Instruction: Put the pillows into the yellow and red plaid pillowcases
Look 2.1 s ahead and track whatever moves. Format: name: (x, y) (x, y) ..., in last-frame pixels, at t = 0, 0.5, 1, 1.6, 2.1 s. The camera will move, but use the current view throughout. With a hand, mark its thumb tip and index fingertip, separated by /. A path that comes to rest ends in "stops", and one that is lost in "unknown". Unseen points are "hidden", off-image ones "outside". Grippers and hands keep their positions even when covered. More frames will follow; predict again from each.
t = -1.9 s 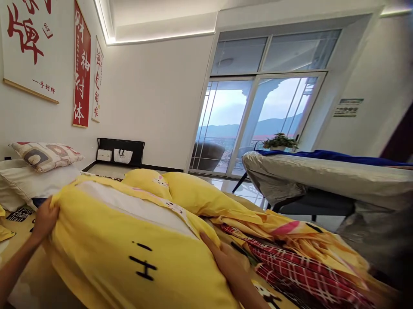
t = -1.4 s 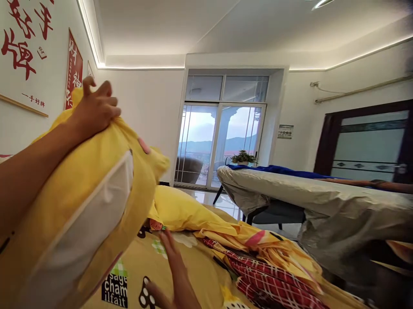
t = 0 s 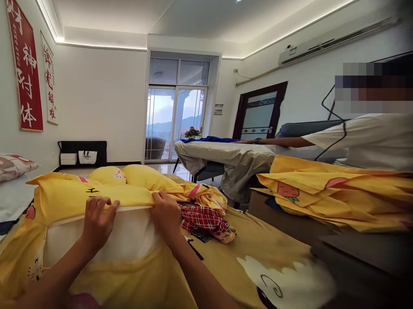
yellow bunny pillowcase: (97, 197) (102, 201) (106, 200) (106, 199) (103, 203)
white pillow: (126, 236) (93, 232) (95, 235) (95, 231) (95, 241)
left hand: (113, 212)/(121, 208) (156, 232)/(161, 214) (162, 218)/(157, 197) (164, 228)/(171, 220) (160, 231)/(167, 209)
right hand: (152, 207)/(147, 199) (160, 203)/(154, 200) (168, 199)/(164, 199) (160, 202)/(159, 205) (165, 204)/(159, 205)

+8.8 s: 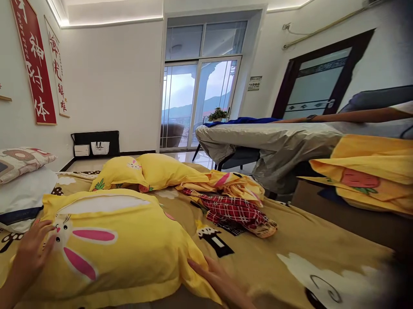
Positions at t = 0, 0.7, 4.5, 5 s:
yellow bunny pillowcase: (116, 245) (125, 290) (105, 212) (104, 211)
white pillow: (103, 204) (112, 226) hidden hidden
left hand: (63, 238)/(65, 228) (126, 272)/(119, 277) unknown
right hand: (192, 260)/(185, 261) (158, 261)/(165, 260) (207, 287)/(211, 301) (205, 292)/(207, 305)

